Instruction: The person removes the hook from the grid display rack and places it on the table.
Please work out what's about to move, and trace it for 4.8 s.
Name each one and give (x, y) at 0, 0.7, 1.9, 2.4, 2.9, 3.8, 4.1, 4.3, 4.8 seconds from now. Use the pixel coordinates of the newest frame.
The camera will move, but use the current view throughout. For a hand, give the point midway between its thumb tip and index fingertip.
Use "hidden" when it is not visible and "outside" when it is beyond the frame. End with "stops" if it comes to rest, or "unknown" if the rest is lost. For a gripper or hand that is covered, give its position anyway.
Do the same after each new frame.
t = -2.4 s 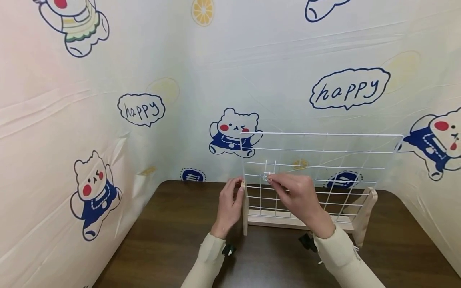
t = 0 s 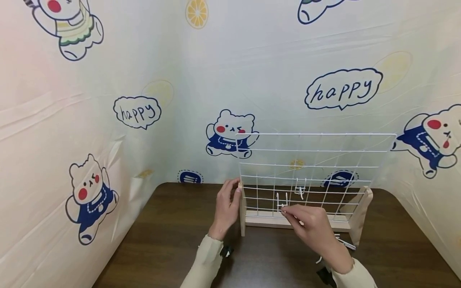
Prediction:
white wire display hook: (282, 205) (288, 212) (295, 218) (298, 223) (301, 228) (301, 232) (302, 233) stops
right hand: (275, 213) (281, 218) (289, 224) (292, 227) (293, 229) (294, 234) (296, 237) stops

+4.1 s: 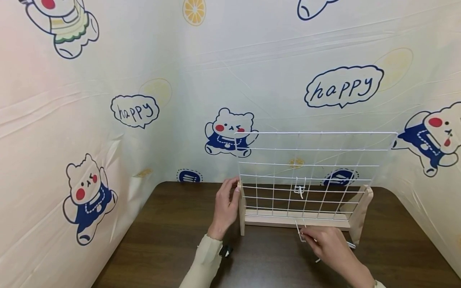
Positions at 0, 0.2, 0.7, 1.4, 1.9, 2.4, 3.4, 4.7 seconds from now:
white wire display hook: (302, 233) (302, 233) (301, 236) (301, 238) (300, 238) (300, 238) (297, 239) (295, 239)
right hand: (295, 236) (296, 237) (295, 239) (294, 240) (294, 242) (293, 242) (291, 244) (288, 250)

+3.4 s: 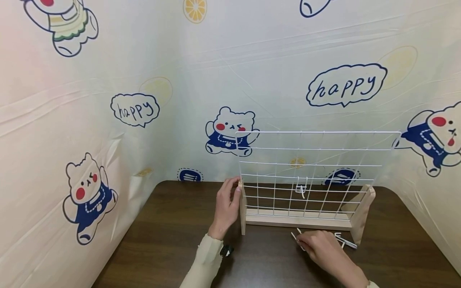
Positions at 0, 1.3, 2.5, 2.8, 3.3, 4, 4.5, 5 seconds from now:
right hand: (292, 244) (289, 250) (291, 255) (291, 255) (293, 255) (290, 250) (288, 232) (288, 224)

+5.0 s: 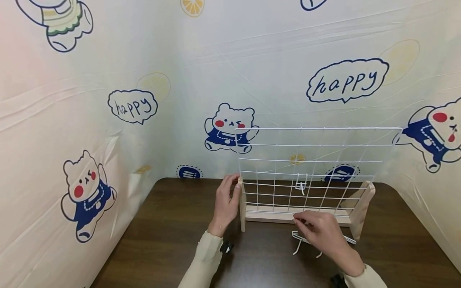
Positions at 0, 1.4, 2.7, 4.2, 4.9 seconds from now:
right hand: (288, 221) (296, 203) (293, 194) (297, 190) (298, 190)

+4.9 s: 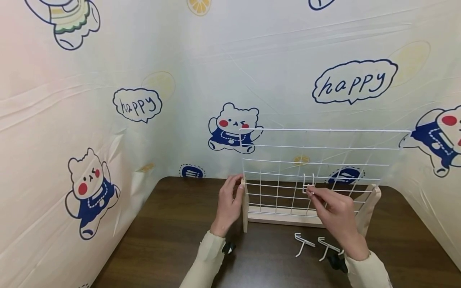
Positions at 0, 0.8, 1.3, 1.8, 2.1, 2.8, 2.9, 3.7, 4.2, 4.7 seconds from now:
white wire display hook: (309, 186) (299, 196) (292, 202) (287, 208) (284, 210) (282, 215) (282, 217) (280, 224) (279, 225) (278, 227)
right hand: (302, 191) (292, 202) (286, 208) (280, 214) (278, 215) (276, 221) (276, 222) (272, 225) (271, 228) (273, 231)

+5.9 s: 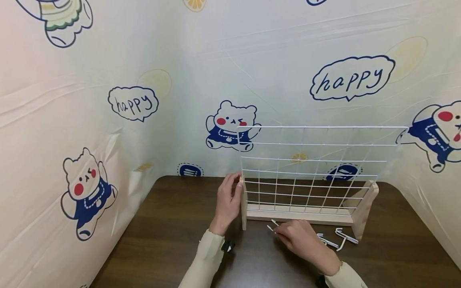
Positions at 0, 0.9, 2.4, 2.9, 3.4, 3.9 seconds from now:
white wire display hook: (274, 230) (274, 234) (271, 237) stops
right hand: (269, 234) (269, 240) (265, 250) stops

